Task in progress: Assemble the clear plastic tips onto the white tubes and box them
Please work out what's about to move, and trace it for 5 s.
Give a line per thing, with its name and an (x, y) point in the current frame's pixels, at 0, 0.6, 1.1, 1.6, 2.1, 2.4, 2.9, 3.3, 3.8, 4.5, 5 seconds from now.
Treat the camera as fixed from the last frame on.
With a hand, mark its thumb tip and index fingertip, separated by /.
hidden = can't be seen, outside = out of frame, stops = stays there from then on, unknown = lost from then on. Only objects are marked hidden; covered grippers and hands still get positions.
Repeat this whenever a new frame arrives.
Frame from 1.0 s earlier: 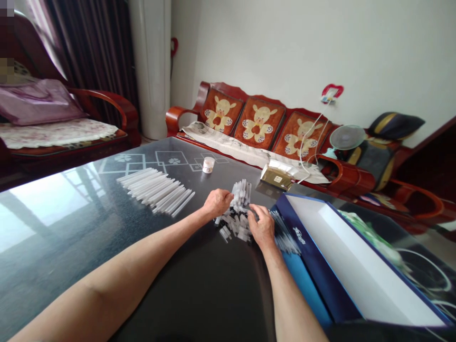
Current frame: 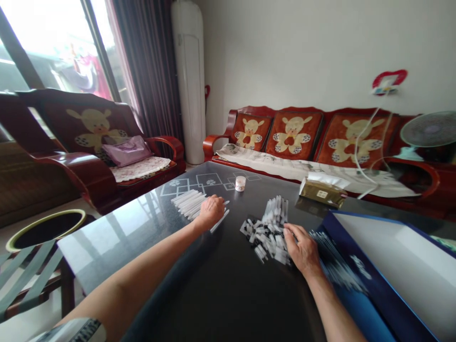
white plastic pen tube: hidden hidden hidden hidden (270, 207) (266, 202) (270, 218) (267, 219) (261, 224) (258, 220) (258, 221)
left hand: (225, 204)/(223, 206) (228, 217)/(229, 219) (223, 214)/(227, 215) (263, 213)/(261, 209) (270, 212)/(271, 209) (256, 208)/(260, 205) (257, 215)/(265, 214) (272, 222)/(277, 217) (278, 231)/(277, 227) (274, 226)/(273, 222) (274, 226)/(272, 222)
right hand: (287, 230)/(284, 226) (287, 230)/(283, 227) (287, 230)/(283, 227) (288, 230)/(283, 227) (288, 229)/(283, 227) (293, 228)/(287, 223) (297, 225)/(294, 221) (296, 222)/(292, 231) (291, 229)/(288, 238) (287, 228)/(285, 225) (287, 228)/(284, 226)

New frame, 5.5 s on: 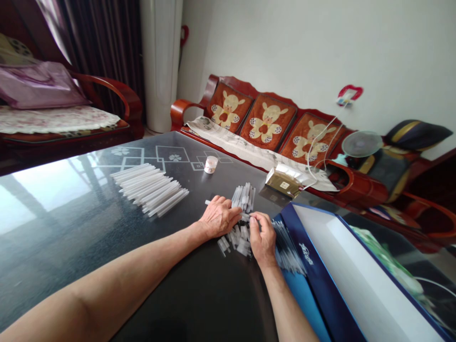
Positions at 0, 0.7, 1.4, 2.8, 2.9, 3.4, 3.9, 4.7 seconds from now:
white plastic pen tube: (224, 210) (225, 210) (225, 210) (224, 210) (224, 210) (219, 207) (215, 203) (226, 194)
thin pen refill: hidden hidden hidden hidden (246, 215) (243, 215) (273, 226) hidden
left hand: (241, 216)/(238, 213) (241, 217)/(238, 214) (241, 218)/(239, 214) (238, 215)/(239, 211) (236, 214)/(242, 210) (241, 215)/(231, 212) (234, 206)/(236, 202) (233, 190)/(229, 190)
right hand: (254, 219)/(250, 217) (254, 219)/(252, 215) (256, 218)/(251, 218) (253, 219)/(250, 219) (258, 218)/(256, 217) (249, 221)/(248, 210) (272, 224)/(267, 219) (266, 220)/(259, 219)

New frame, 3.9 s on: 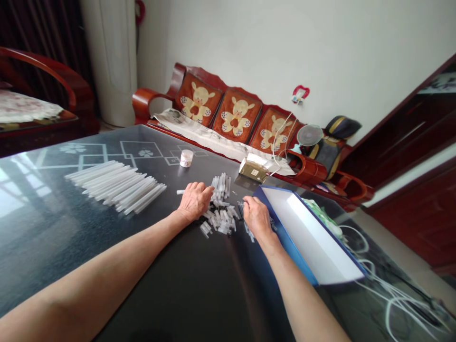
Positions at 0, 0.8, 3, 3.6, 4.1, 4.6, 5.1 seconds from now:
white plastic pen tube: (195, 193) (204, 183) (216, 202) (217, 201) (206, 195) (200, 187) (138, 170)
left hand: (213, 194)/(214, 190) (210, 179)/(206, 180) unknown
right hand: (246, 204)/(241, 201) (240, 201)/(235, 202) (238, 193)/(235, 193) (239, 193)/(237, 196) (240, 202)/(240, 199) (233, 204)/(232, 198) (233, 212)/(234, 202)

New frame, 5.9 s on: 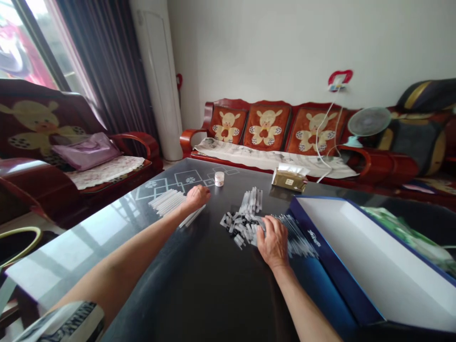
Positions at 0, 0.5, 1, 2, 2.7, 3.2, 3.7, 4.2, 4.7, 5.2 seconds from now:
white plastic pen tube: hidden hidden (247, 201) hidden (225, 220) stops
left hand: (208, 194)/(208, 194) (257, 194)/(252, 189) (252, 200)/(252, 199) unknown
right hand: (259, 226)/(261, 219) (259, 227)/(260, 218) (259, 227)/(259, 220) (259, 227)/(259, 221) (255, 227)/(253, 220) (249, 233)/(249, 231) (254, 228)/(251, 228) (252, 226)/(249, 225) (251, 227)/(251, 221) (251, 227)/(250, 220)

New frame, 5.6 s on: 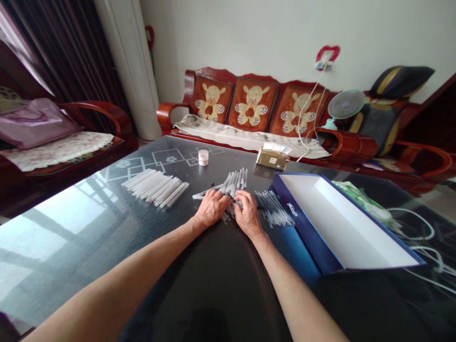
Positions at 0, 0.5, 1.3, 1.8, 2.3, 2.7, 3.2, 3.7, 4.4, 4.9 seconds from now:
white plastic pen tube: (212, 199) (212, 200) (212, 199) (213, 200) (209, 199) (209, 198) (208, 197) (211, 197) (222, 191) (222, 184)
thin pen refill: hidden hidden hidden hidden (232, 199) (233, 199) (272, 202) hidden hidden hidden
left hand: (229, 202)/(226, 203) (229, 202)/(227, 202) (229, 202)/(227, 201) (229, 202)/(229, 200) (229, 202)/(225, 202) (229, 201)/(226, 199) (227, 201)/(228, 196) (224, 201)/(232, 195) (224, 200)/(230, 190) (226, 178)/(228, 183)
right hand: (237, 204)/(234, 199) (236, 203)/(234, 199) (234, 203)/(234, 200) (236, 203)/(234, 203) (241, 201)/(240, 193) (235, 201)/(232, 200) (271, 199)/(270, 201) (238, 200)/(235, 198) (240, 199)/(238, 197) (234, 203)/(233, 202)

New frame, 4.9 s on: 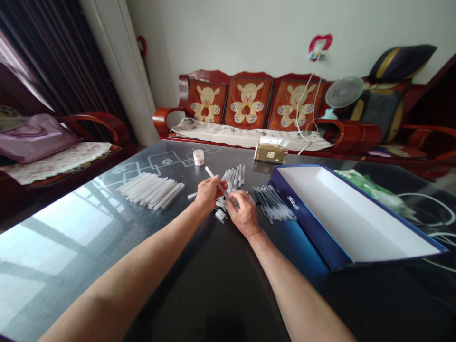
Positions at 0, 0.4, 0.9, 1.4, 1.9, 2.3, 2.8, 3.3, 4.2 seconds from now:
white plastic pen tube: (216, 181) (223, 190) (221, 191) (221, 192) (224, 192) (222, 191) (224, 192) (212, 194) (162, 180)
clear plastic pen tip: (227, 197) (240, 191) (237, 193) (237, 192) (241, 192) (235, 191) (239, 191) hidden hidden
left hand: (220, 174)/(223, 180) (231, 193)/(231, 188) (230, 195)/(230, 192) (231, 194)/(229, 201) (232, 196)/(230, 194) (230, 191)/(227, 191) (231, 193)/(229, 199) (223, 189)/(223, 191) (172, 175)/(171, 178)
right hand: (229, 200)/(228, 199) (247, 191)/(242, 187) (242, 190)/(240, 192) (240, 189)/(238, 188) (247, 186)/(243, 189) (240, 184)/(238, 189) (252, 184)/(248, 186) (242, 195)/(239, 189) (239, 197)/(238, 193)

